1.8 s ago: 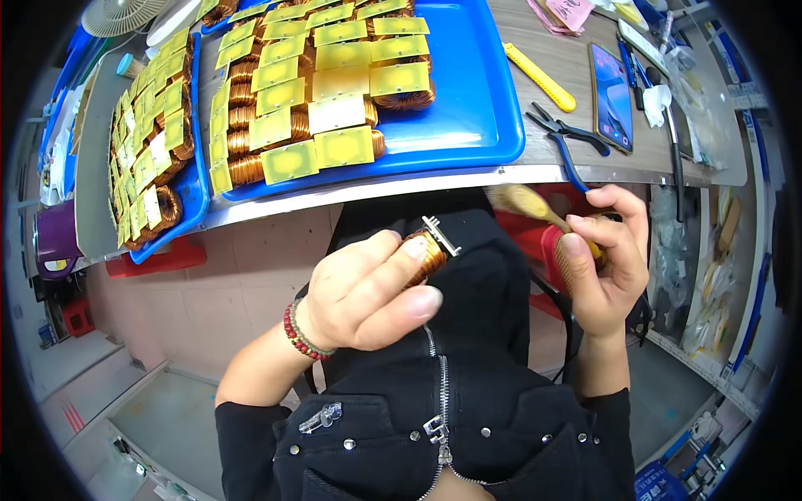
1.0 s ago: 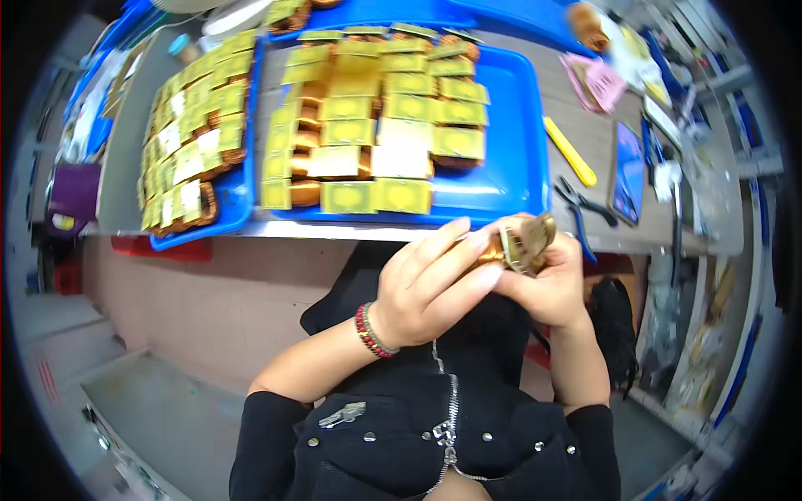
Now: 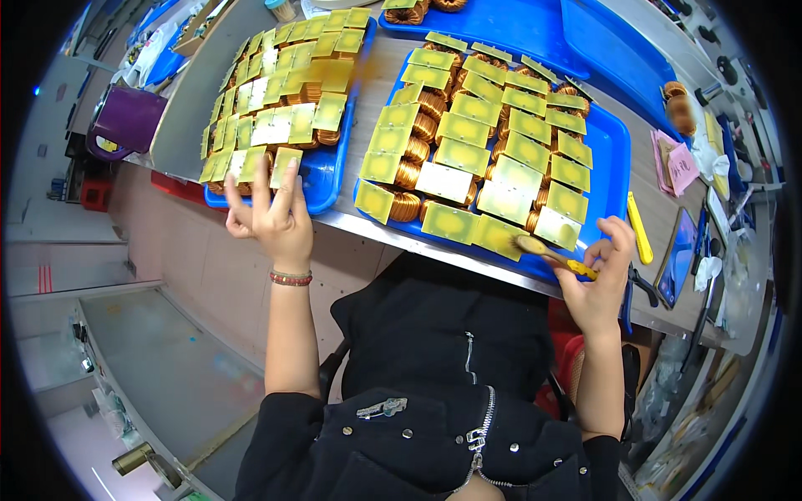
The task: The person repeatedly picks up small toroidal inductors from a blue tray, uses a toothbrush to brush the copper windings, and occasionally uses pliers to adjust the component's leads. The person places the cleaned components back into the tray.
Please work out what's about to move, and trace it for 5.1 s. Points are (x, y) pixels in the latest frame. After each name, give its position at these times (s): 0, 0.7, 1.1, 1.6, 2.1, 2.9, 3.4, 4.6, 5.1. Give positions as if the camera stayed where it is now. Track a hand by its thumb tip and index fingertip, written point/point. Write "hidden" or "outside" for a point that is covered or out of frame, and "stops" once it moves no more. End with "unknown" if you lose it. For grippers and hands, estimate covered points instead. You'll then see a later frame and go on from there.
yellow toothbrush: (558, 258) (573, 289) (564, 382) (557, 414) (626, 324) (596, 408) (576, 417) (578, 421) (573, 403)
blue and black pliers: (634, 281) (634, 281) (634, 281) (634, 281) (634, 281) (589, 377) (561, 382) (559, 384) (553, 379)
copper toroidal inductor with yellow base: (286, 169) (483, 324) (521, 361) (524, 344) (520, 339) (483, 345) (480, 362) (477, 365) (481, 355)
left hand: (293, 180)/(297, 160) (472, 342)/(415, 265) (516, 359)/(490, 255) (519, 329)/(537, 293) (515, 327)/(539, 292) (500, 391)/(513, 326) (498, 386)/(516, 345) (494, 400)/(511, 347) (485, 369)/(514, 351)
right hand: (555, 261)/(599, 220) (585, 306)/(593, 314) (498, 399)/(546, 331) (521, 377)/(566, 351) (621, 308)/(653, 283) (591, 393)/(602, 359) (577, 395)/(586, 359) (572, 396)/(582, 366) (568, 392)/(574, 360)

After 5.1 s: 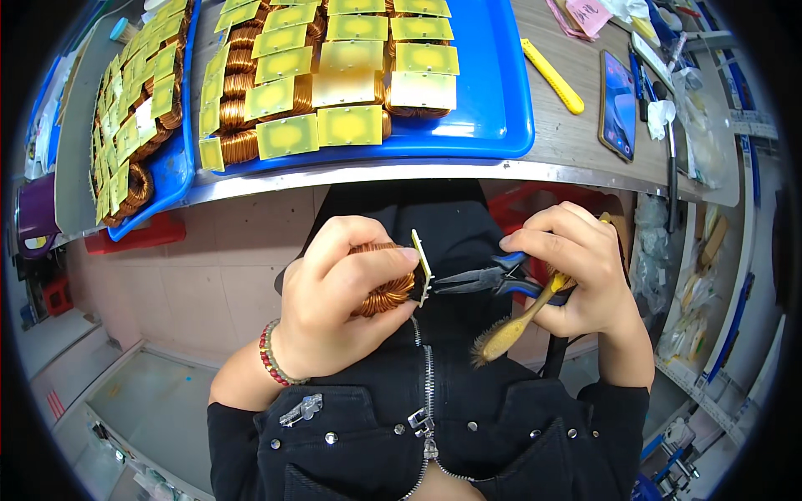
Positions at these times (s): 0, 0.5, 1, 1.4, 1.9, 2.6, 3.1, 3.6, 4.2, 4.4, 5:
yellow toothbrush: (540, 302) (545, 311) (548, 303) (598, 146) (617, 146) (574, 192) (506, 258) (481, 278) (493, 295) (489, 311) (528, 236)
blue and black pliers: (494, 278) (492, 285) (495, 287) (574, 131) (551, 120) stops
copper toroidal inductor with yellow base: (386, 277) (389, 281) (397, 285) (391, 249) (401, 246) (404, 245) (414, 257) (411, 252) (430, 268) (431, 266) (433, 277)
left hand: (404, 292)/(413, 256) (405, 296)/(419, 268) (410, 308)/(420, 272) (409, 280)/(374, 209) (423, 288)/(387, 175) (354, 216)/(426, 202) (370, 225)/(419, 192) (365, 219)/(418, 191) (437, 282)/(390, 195) (439, 276)/(383, 191) (451, 296)/(379, 186)
right hand: (531, 289)/(517, 246) (534, 293)/(513, 253) (539, 297)/(513, 261) (583, 163)/(604, 134) (601, 146)/(628, 121) (576, 208)/(583, 201) (508, 251)/(514, 254) (489, 281)/(493, 284) (513, 293)/(513, 292) (515, 305)/(512, 300) (532, 255)/(540, 255)

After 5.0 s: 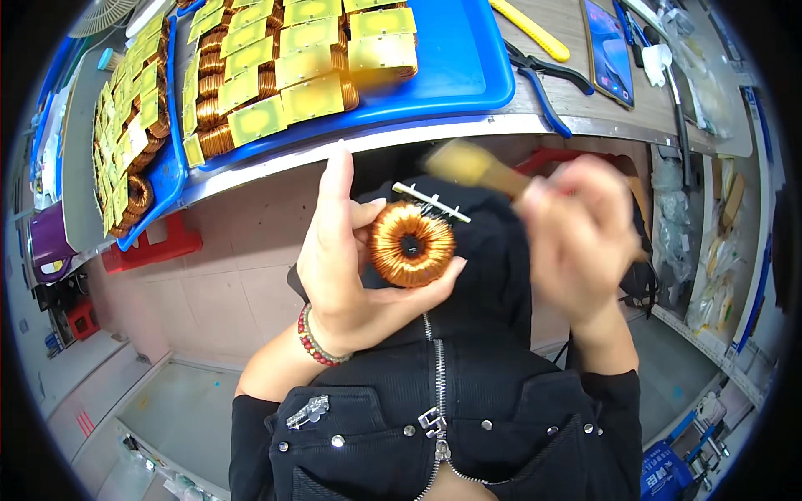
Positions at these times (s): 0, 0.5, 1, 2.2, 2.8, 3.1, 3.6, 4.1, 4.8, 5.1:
yellow toothbrush: (520, 188) (530, 228) (524, 219) (416, 141) (427, 141) (420, 141) (411, 130) (420, 148) (483, 165) (482, 167)
copper toroidal inductor with yellow base: (414, 240) (401, 226) (417, 221) (391, 103) (404, 99) (401, 99) (398, 94) (402, 92) (386, 79) (386, 79)
left hand: (444, 265)/(332, 145) (433, 256)/(343, 138) (410, 249)/(442, 274) (317, 139)/(309, 95) outside outside outside (173, 15)/outside (235, 146)/(172, 125) (243, 150)/(182, 127)
right hand: (528, 210)/(535, 208) (540, 239)/(548, 235) (561, 247)/(572, 226) (435, 125)/(384, 76) (442, 125)/(376, 84) (438, 125)/(373, 87) (428, 121)/(373, 80) (453, 126)/(396, 85) (489, 141)/(491, 101) (483, 146)/(487, 107)

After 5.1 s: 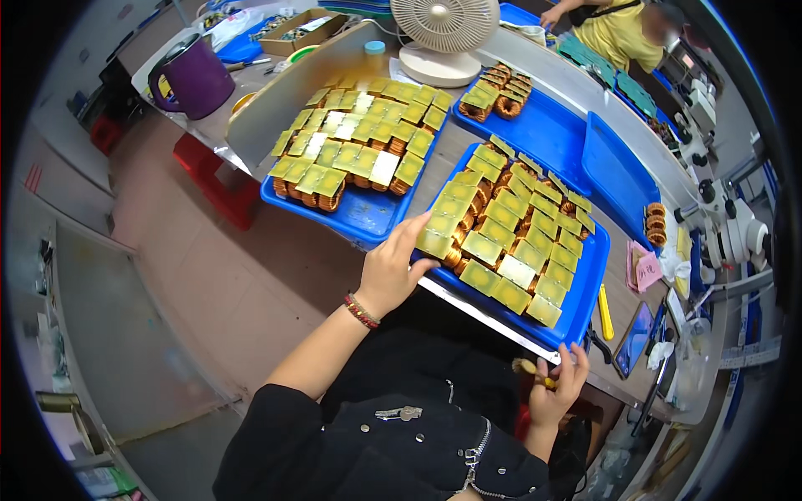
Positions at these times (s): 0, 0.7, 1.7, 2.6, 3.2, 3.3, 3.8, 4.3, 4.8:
yellow toothbrush: (536, 373) (547, 381) (543, 411) (596, 375) (595, 421) (571, 428) (551, 424) stops
blue and black pliers: (595, 343) (595, 343) (595, 343) (595, 343) (608, 377) (569, 395) (531, 394) (534, 392) (536, 387)
copper toroidal inductor with yellow base: (331, 188) (350, 196) (506, 394) (507, 367) (487, 359) (491, 360) (486, 368) (487, 367) (489, 360)
left hand: (433, 263)/(425, 214) (352, 206)/(342, 172) (501, 392)/(496, 318) (502, 345)/(520, 344) (501, 340)/(501, 339) (507, 352)/(508, 346) (505, 362)/(504, 357) (505, 367)/(507, 360) (503, 365)/(507, 353)
right hand: (542, 363)/(561, 346) (542, 377)/(569, 359) (485, 430)/(531, 368) (599, 362)/(616, 352) (587, 392)/(611, 372) (558, 407)/(586, 378) (548, 408)/(557, 373) (554, 400)/(558, 374) (546, 402)/(561, 371)

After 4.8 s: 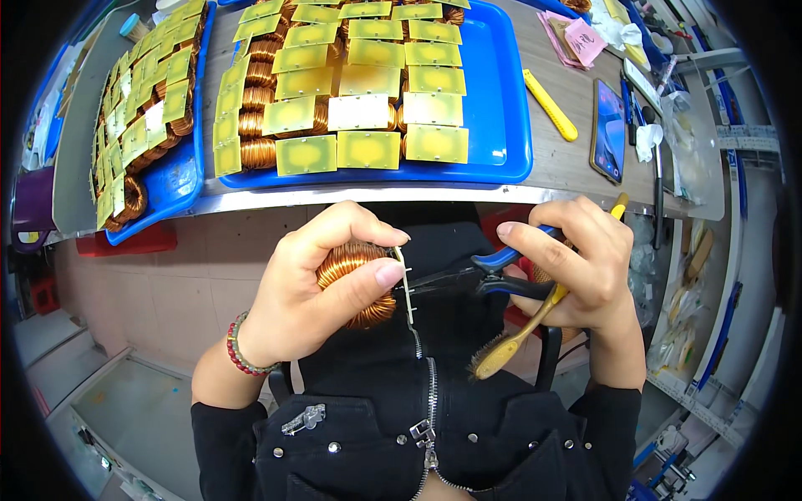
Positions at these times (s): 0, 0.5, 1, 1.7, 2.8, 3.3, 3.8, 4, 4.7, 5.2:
yellow toothbrush: (541, 313) (564, 255) (574, 188) (506, 264) (445, 366) (443, 338) (463, 268) (454, 303) (455, 306) (478, 247)
blue and black pliers: (479, 276) (533, 225) (548, 155) stops
copper toroidal inductor with yellow base: (361, 284) (377, 282) (408, 286) (389, 296) (375, 268) (366, 254) (393, 266) (395, 262) (381, 255) (397, 265)
left hand: (396, 274)/(397, 248) (398, 264)/(404, 217) (373, 267)/(390, 254) (342, 287)/(380, 245) (323, 266)/(364, 215) (331, 249)/(360, 199) (332, 240)/(386, 206) (337, 241)/(392, 208) (330, 237)/(375, 207) (360, 261)/(394, 212)
right hand: (516, 279)/(510, 231) (542, 242)/(557, 187) (545, 174)/(583, 148) (511, 265)/(517, 264) (449, 369)/(456, 353) (454, 338)/(463, 325) (473, 268)/(475, 266) (470, 290)/(469, 296) (450, 308)/(460, 304) (466, 257)/(474, 247)

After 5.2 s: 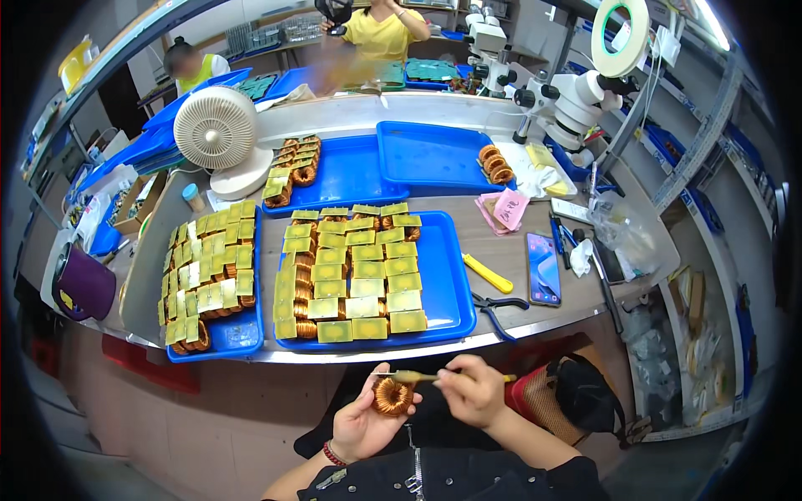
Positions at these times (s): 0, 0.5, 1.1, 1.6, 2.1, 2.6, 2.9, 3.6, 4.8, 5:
yellow toothbrush: (445, 377) (440, 394) (438, 388) (437, 389) (436, 388) (443, 417) (462, 379) (453, 412) (442, 416) (443, 395)
copper toroidal inductor with yellow base: (392, 393) (387, 402) (382, 402) (380, 404) (384, 406) (401, 414) (403, 409) (410, 411) (400, 407) (393, 402)
left hand: (368, 391)/(388, 363) (372, 393)/(390, 383) (365, 391)/(394, 398) (364, 392)/(392, 397) (371, 397)/(391, 389) (410, 423)/(394, 388) (418, 421)/(394, 378) (423, 419)/(398, 375) (416, 415)/(394, 375) (412, 408)/(383, 368)
right hand: (439, 386)/(441, 377) (432, 395)/(436, 393) (432, 390)/(436, 385) (430, 391)/(433, 387) (431, 393)/(434, 387) (436, 421)/(438, 419) (460, 393)/(460, 391) (454, 415)/(462, 414) (431, 420)/(440, 416) (435, 400)/(444, 397)

